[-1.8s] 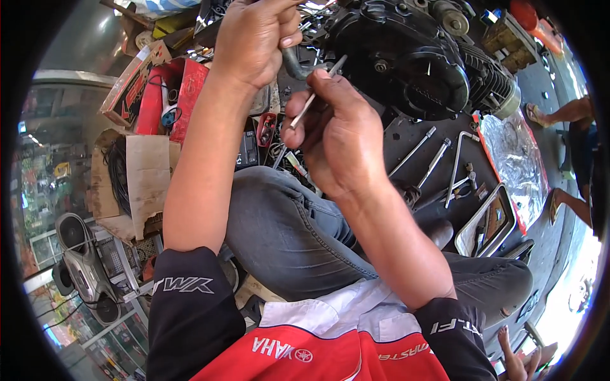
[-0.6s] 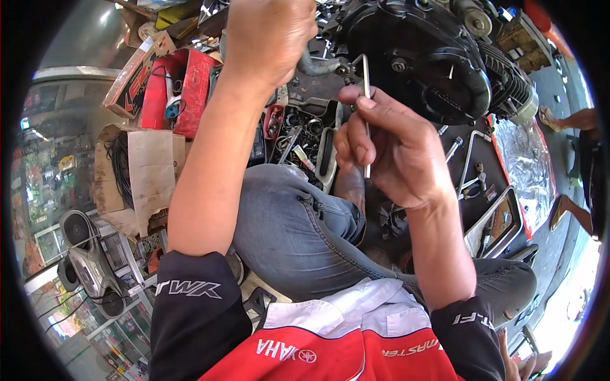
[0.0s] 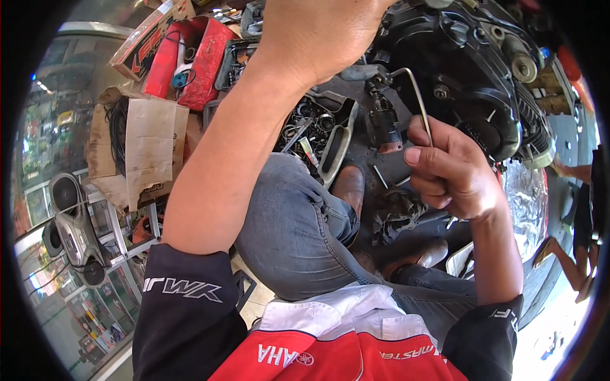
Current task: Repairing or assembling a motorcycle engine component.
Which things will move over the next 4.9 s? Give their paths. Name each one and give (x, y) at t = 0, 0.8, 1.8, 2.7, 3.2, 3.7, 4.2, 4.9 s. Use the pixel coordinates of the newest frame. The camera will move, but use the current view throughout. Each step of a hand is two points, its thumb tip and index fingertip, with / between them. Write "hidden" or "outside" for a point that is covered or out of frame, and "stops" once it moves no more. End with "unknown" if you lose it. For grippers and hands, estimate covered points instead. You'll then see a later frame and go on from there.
long silver hex key: (422, 110) (437, 97) (355, 115) (349, 82) (350, 52) (382, 119) (437, 102) (496, 81)
metal kick-start lever: (345, 67) (347, 64) (346, 59) (346, 51) (345, 50) (344, 49) (334, 58) (339, 47)
right hand: (407, 146)/(423, 145) (454, 134)/(453, 133) (368, 109)/(353, 114) (358, 68)/(333, 74) (363, 38)/(335, 36) (394, 108)/(362, 106) (458, 137)/(452, 146) (474, 84)/(473, 70)

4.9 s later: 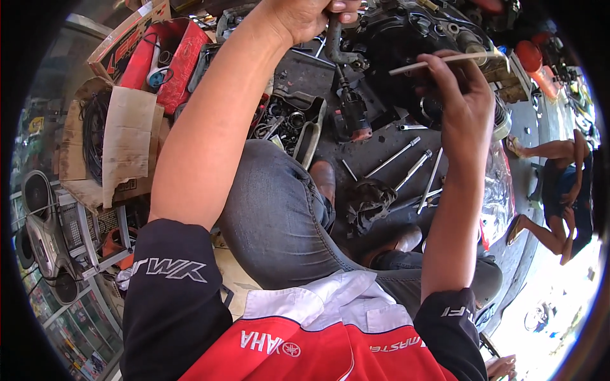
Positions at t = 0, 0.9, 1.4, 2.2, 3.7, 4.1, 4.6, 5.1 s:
long silver hex key: (452, 58) (420, 40) (420, 38) (405, 31) (417, 45) (419, 51) (430, 47) (432, 45)
metal kick-start lever: (334, 33) (333, 33) (333, 36) (333, 38) (334, 21) (330, 11) (319, 11) (340, 7)
left hand: outside outside outside outside outside outside (316, 1)/outside outside
right hand: (435, 61)/(434, 53) (432, 29)/(422, 26) (436, 31)/(438, 21) outside (435, 11)/(440, 24) (438, 30)/(442, 20) (444, 45)/(442, 29) (443, 42)/(442, 27)

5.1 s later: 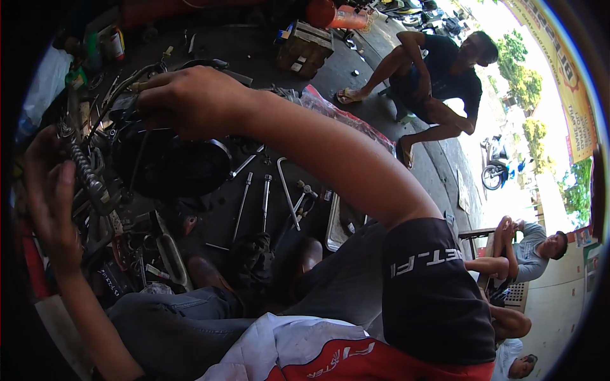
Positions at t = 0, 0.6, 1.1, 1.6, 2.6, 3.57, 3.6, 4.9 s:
long silver hex key: (145, 141) (141, 146) (138, 150) (138, 149) (137, 157) (137, 150) stops
metal kick-start lever: (81, 176) (84, 182) (85, 190) stops
left hand: (59, 172)/(55, 135) (97, 147)/(84, 120) (95, 174)/(89, 101) (134, 90)/(124, 85) (139, 111)/(129, 108) (161, 119)/(160, 112) (162, 112)/(159, 107) (168, 100)/(160, 94)
right hand: (151, 128)/(143, 113) (155, 127)/(147, 117) (146, 126)/(145, 116) (146, 126)/(150, 121) (152, 131)/(155, 116) (143, 135)/(164, 107) stops

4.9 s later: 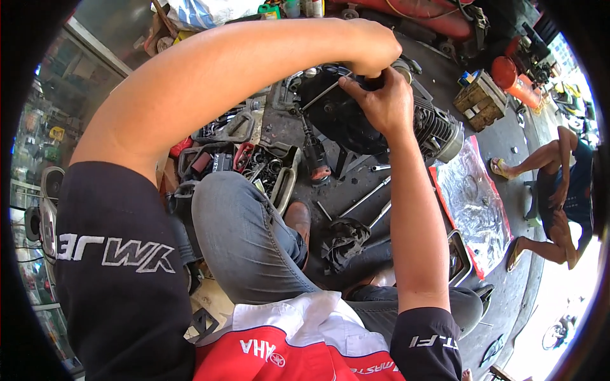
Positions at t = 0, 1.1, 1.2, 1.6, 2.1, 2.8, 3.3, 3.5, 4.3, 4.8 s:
left hand: (370, 68)/(365, 61) (362, 78)/(351, 67) (363, 69)/(355, 59) (354, 63)/(342, 57) (365, 75)/(359, 64) (353, 72)/(353, 60) (355, 80)/(355, 66) (358, 73)/(355, 62) (350, 78)/(345, 63) (362, 73)/(351, 63)

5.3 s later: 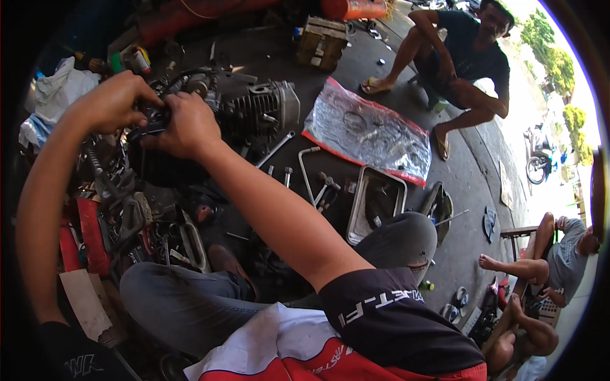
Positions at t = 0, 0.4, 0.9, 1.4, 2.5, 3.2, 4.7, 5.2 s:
left hand: (139, 126)/(157, 104) (142, 130)/(158, 107) (148, 127)/(143, 117) (146, 130)/(151, 119) (134, 125)/(143, 109) unknown
right hand: (150, 144)/(169, 109) (150, 146)/(168, 109) (151, 146)/(167, 110) (152, 142)/(168, 110) (146, 138)/(167, 107) (145, 141)/(147, 122) (143, 111)/(146, 109) (151, 104)/(145, 108)

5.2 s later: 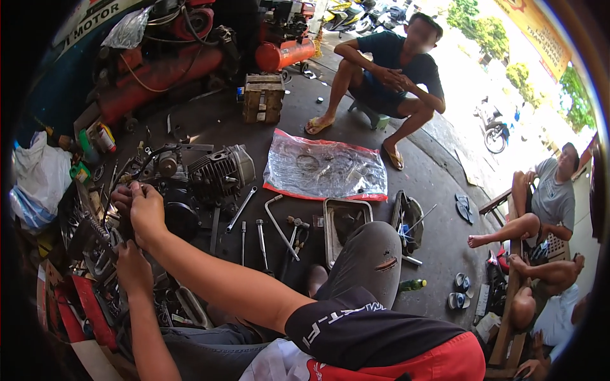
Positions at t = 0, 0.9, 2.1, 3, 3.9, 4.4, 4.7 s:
left hand: (136, 251)/(131, 248) (144, 252)/(139, 246) (104, 233)/(96, 234) (99, 239)/(96, 244) (100, 236)/(95, 238) stops
right hand: (133, 182)/(128, 186) (122, 192)/(123, 189) (121, 182)/(128, 186) (113, 182)/(117, 178) (123, 184)/(127, 185) (121, 188)/(127, 183) (120, 192)/(123, 188)

